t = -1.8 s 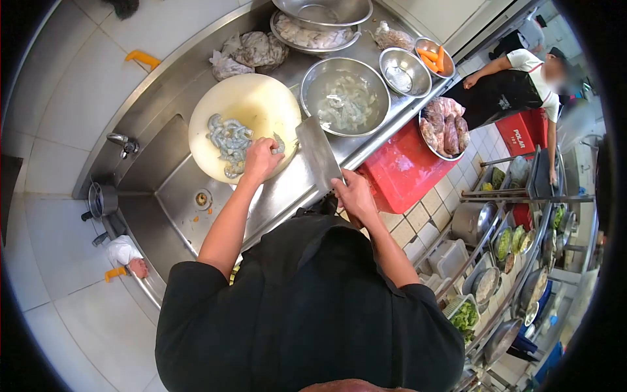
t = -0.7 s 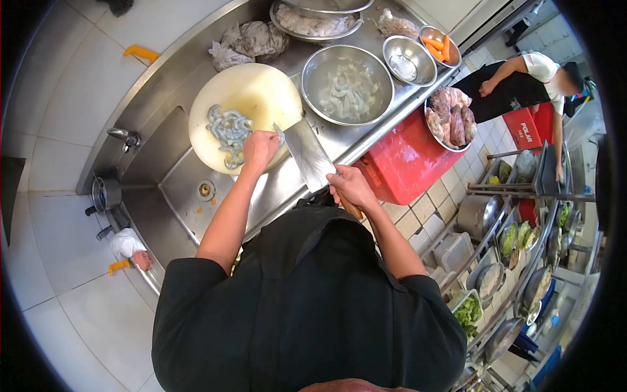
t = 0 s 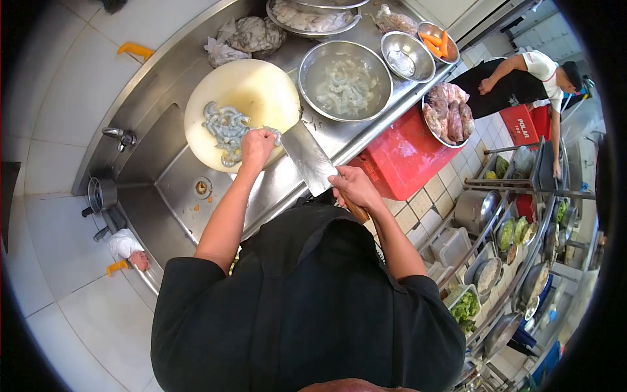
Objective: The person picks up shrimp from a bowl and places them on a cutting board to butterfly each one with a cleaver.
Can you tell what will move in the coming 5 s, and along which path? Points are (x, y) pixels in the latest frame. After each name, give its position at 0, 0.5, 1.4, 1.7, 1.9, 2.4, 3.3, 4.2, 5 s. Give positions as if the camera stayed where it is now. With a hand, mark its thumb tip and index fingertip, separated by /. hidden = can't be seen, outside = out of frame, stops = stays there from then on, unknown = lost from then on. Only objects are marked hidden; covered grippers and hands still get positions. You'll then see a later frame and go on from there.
cleaver with wooden handle: (309, 159) (312, 153) (310, 150) (312, 146) (331, 143) (310, 142) (301, 136) (307, 151) (312, 146)
raw peeled shrimp: hidden hidden hidden hidden (245, 117) (273, 124) (276, 124) (275, 128) (260, 123)
left hand: (274, 136)/(272, 137) (281, 140)/(272, 144) (235, 122)/(234, 120) (234, 124)/(233, 121) (243, 120)/(242, 116) (267, 117)/(265, 109) (273, 128)/(272, 122) (272, 130)/(269, 126) (264, 132)/(259, 132)
right hand: (331, 179)/(326, 179) (332, 176)/(329, 174) (330, 179)/(331, 170) (329, 173)/(332, 163) (345, 172)/(348, 161) (326, 165)/(324, 164) (317, 156)/(315, 160) (325, 172)/(322, 173) (329, 170)/(328, 168)

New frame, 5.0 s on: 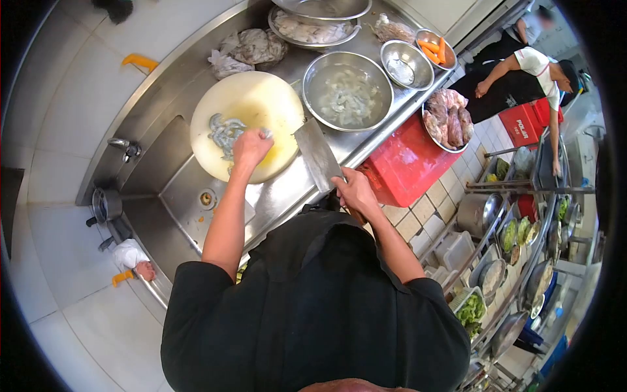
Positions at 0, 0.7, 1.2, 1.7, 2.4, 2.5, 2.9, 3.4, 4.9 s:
cleaver with wooden handle: (317, 156) (301, 164) (318, 153) (304, 144) (312, 164) (313, 170) (313, 167) (314, 162) (373, 163)
raw peeled shrimp: hidden (246, 118) (282, 139) (281, 140) (281, 141) (280, 143) (280, 144) (280, 140) hidden
left hand: (270, 144)/(265, 144) (246, 119)/(242, 117) (279, 144)/(277, 139) (278, 143)/(278, 140) (279, 145)/(277, 142) (279, 145)/(276, 142) (278, 146)/(275, 144) (281, 146)/(275, 146) (317, 138)/(297, 117)
right hand: (334, 179)/(333, 177) (323, 186)/(325, 178) (335, 177)/(334, 173) (320, 164)/(318, 165) (332, 184)/(330, 187) (335, 189)/(333, 192) (335, 187)/(332, 188) (333, 184)/(333, 182) (387, 188)/(384, 181)

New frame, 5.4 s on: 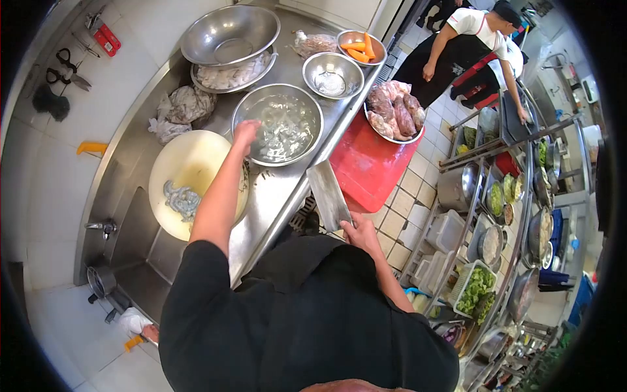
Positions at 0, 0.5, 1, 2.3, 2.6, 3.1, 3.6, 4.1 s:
cleaver with wooden handle: (329, 196) (326, 200) (307, 195) (315, 199) (309, 186) (309, 173) (344, 145) (347, 148)
steel bowl of water and shrimp: (277, 124) (277, 124) (277, 124) (277, 124) (277, 124) (277, 124) (277, 125) (284, 113)
left hand: (258, 122)/(257, 124) (246, 154)/(252, 156) (254, 189)/(223, 171) (245, 178)/(231, 161) (245, 179)/(230, 163) (244, 181)/(230, 164) (270, 171)/(269, 161) (286, 155)/(285, 149)
right hand: (343, 222)/(340, 218) (337, 225)/(335, 223) (317, 223)/(317, 218) (318, 230)/(320, 226) (311, 219)/(314, 215) (309, 205)/(312, 204) (340, 174)/(341, 173) (343, 175)/(344, 175)

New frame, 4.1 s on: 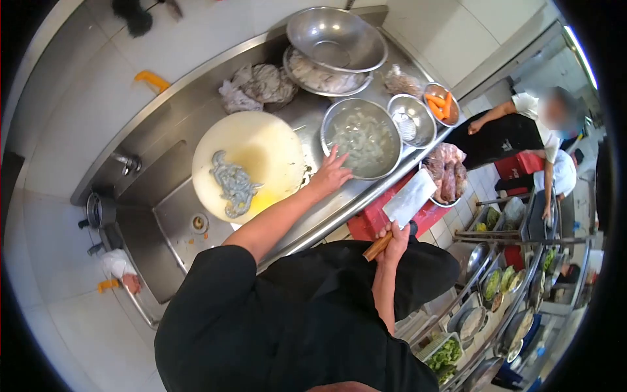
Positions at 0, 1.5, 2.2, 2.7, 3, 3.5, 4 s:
cleaver with wooden handle: (409, 198) (314, 197) (304, 182) (304, 192) (306, 202) (307, 201) (313, 197)
left hand: (350, 179)/(350, 172) (279, 171)/(279, 169) (280, 176)/(279, 170) (280, 176)/(279, 172) (279, 177)/(277, 174) stops
right hand: (396, 220)/(397, 220) (321, 220)/(321, 225) (312, 203)/(316, 209) (313, 213)/(316, 219) (317, 225)/(318, 231) (320, 223)/(321, 228) (325, 220)/(329, 225)

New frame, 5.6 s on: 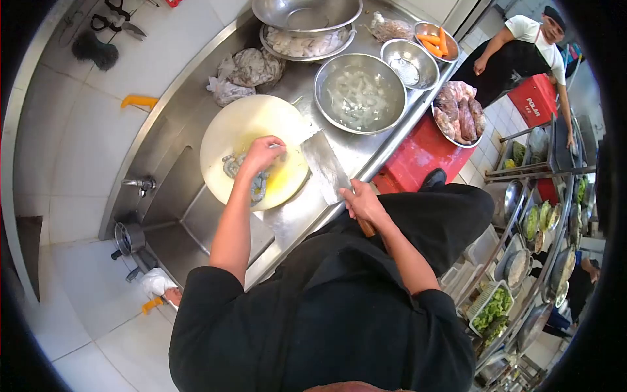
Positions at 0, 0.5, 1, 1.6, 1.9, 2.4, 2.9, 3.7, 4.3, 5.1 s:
cleaver with wooden handle: (325, 168) (318, 154) (313, 155) (317, 169) (321, 181) (321, 175) (323, 173) (330, 165) (342, 158) (317, 160)
raw peeled shrimp: (278, 150) (291, 152) (291, 153) (291, 154) (290, 157) (289, 157) (289, 152) hidden hidden hidden
raw peeled shrimp: hidden hidden hidden hidden hidden hidden hidden hidden (277, 143) (294, 158)
left hand: (282, 150)/(282, 148) (288, 156)/(287, 153) (289, 157)/(286, 151) (290, 158)/(286, 153) (289, 158)/(284, 154) (288, 158)/(284, 155) (294, 161)/(286, 162) (232, 155)/(226, 148) (283, 147)/(279, 140) (292, 158)/(290, 155)
right hand: (341, 191)/(346, 196) (331, 176)/(338, 184) (326, 177)/(332, 184) (332, 191)/(337, 197) (337, 203)/(343, 209) (338, 196)/(345, 203) (342, 193)/(350, 194) (346, 192)/(354, 196) (355, 186)/(363, 188) (330, 182)/(337, 190)

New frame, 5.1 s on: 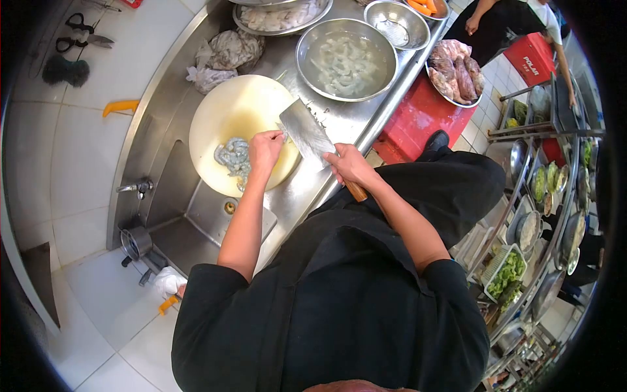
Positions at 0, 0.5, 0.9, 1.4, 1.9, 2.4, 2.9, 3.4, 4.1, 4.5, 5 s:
cleaver with wooden handle: (308, 134) (311, 144) (318, 158) (319, 148) (318, 147) (320, 145) (319, 146) (302, 147) (303, 139) (321, 137) (307, 129)
raw peeled shrimp: hidden hidden hidden hidden hidden hidden hidden (239, 138) (253, 120) (284, 132) (285, 132)
left hand: (282, 136)/(280, 133) (282, 136)/(280, 134) (282, 137)/(279, 136) (281, 137)/(279, 137) (282, 146)/(274, 147) (276, 147)/(270, 148) (246, 132)/(238, 127) (237, 139)/(232, 137) (256, 122)/(251, 120) (283, 141)/(281, 137) (282, 137)/(281, 133)
right hand: (324, 156)/(333, 163) (329, 165)/(340, 172) (340, 177)/(348, 185) (341, 169)/(351, 172) (339, 167)/(350, 173) (341, 167)/(348, 171) (340, 169)/(351, 175) (325, 167)/(335, 167) (326, 160)/(332, 160) (340, 160)/(348, 168) (324, 150)/(330, 158)

